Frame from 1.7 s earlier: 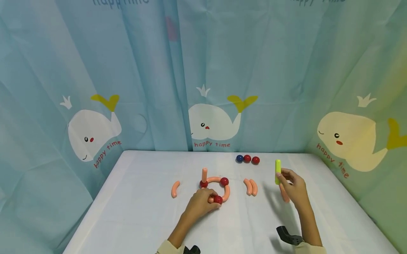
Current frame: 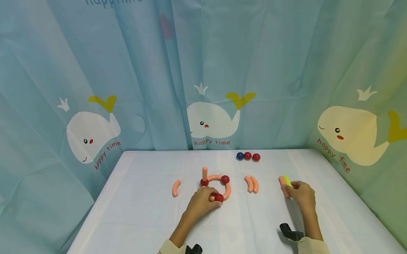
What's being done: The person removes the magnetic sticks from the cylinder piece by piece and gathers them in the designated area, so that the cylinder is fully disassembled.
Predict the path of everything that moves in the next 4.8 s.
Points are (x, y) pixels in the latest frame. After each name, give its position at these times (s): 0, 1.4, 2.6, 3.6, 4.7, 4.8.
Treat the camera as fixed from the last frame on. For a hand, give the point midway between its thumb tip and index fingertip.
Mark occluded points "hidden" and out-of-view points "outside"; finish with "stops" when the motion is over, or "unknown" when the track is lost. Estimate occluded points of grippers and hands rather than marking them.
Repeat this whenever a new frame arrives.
orange straight magnetic stick: (205, 174) (205, 174) (206, 174) (213, 171) stops
left hand: (228, 200) (217, 191) (213, 183) stops
right hand: (298, 186) (275, 168) (213, 175) (219, 173) stops

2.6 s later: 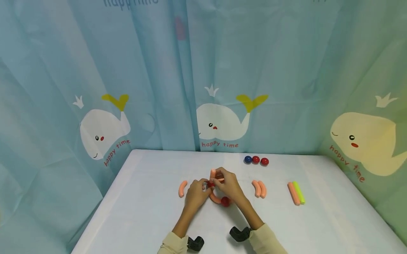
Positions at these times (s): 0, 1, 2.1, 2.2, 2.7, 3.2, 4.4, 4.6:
orange straight magnetic stick: (213, 176) (220, 173) (222, 171) (222, 171) (239, 170) (267, 171) (304, 190) (303, 189)
right hand: (220, 177) (226, 175) (228, 173) (229, 174) (245, 172) (274, 172) (316, 189) (313, 189)

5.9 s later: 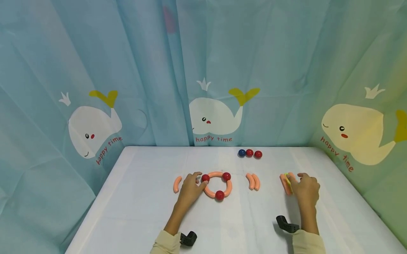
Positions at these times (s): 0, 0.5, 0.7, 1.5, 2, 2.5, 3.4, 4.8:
red magnetic ball: (219, 195) (219, 195) (219, 195) (220, 195) (220, 195) (223, 194) (223, 196) (211, 202)
red magnetic ball: (205, 179) (205, 179) (205, 179) (205, 179) (205, 179) (205, 179) (205, 179) (216, 180)
orange curved magnetic stick: (216, 174) (216, 174) (216, 174) (216, 174) (216, 174) (216, 174) (216, 174) (227, 184)
orange curved magnetic stick: (229, 188) (229, 188) (229, 188) hidden hidden hidden (230, 188) (224, 206)
left hand: (212, 178) (220, 187) (220, 191) (222, 195) (222, 195) (220, 194) (212, 188) (215, 185)
right hand: (301, 176) (251, 176) (234, 189) (226, 196) (226, 196) (228, 196) (233, 178) (238, 193)

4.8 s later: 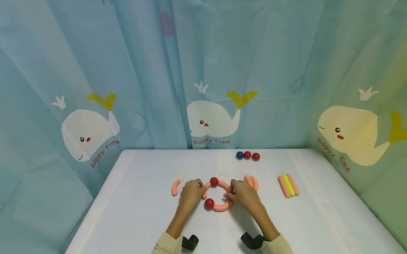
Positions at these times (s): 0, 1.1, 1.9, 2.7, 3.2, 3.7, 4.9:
orange curved magnetic stick: (205, 187) (206, 186) (207, 186) (203, 185) (182, 175) (167, 180) (171, 185)
left hand: (214, 187) (215, 187) (215, 187) (213, 184) (192, 176) (176, 181) (178, 182)
right hand: (236, 195) (221, 181) stops

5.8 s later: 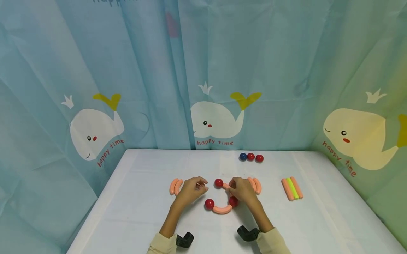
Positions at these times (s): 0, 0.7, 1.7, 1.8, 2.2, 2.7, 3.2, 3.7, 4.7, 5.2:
red magnetic ball: (209, 204) (217, 213) stops
red magnetic ball: (219, 183) (212, 189) (212, 189) (212, 189) (209, 188) (209, 187) (213, 175) (225, 160) (233, 155) (233, 155)
orange curved magnetic stick: (223, 210) (231, 211) stops
left hand: (215, 186) (219, 189) (221, 190) (221, 190) (218, 189) (218, 188) (223, 175) (234, 160) (241, 155) (241, 156)

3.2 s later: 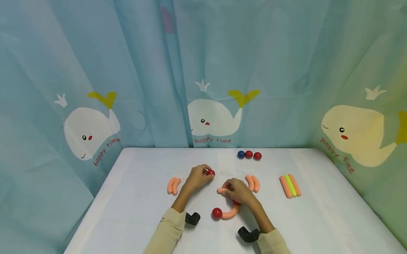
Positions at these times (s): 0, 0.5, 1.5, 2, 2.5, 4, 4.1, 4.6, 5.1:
red magnetic ball: (217, 213) (217, 213) (217, 213) (217, 213) (217, 213) (223, 213) stops
red magnetic ball: (211, 174) (223, 158) (231, 153) stops
red magnetic ball: (236, 203) (236, 203) (236, 203) (236, 203) (236, 203) (228, 188) (226, 188) (221, 187) (220, 187)
orange curved magnetic stick: (224, 190) (225, 191) (225, 192) (225, 192) (225, 192) (216, 188) (215, 188) (210, 189) (209, 190)
orange curved magnetic stick: (231, 213) (231, 213) (231, 213) (231, 213) (231, 213) (233, 204) (233, 204) (229, 199) (229, 200)
left hand: (221, 174) (232, 159) (240, 153) (239, 154) (229, 161) (217, 189) (217, 190) (217, 192) (216, 193)

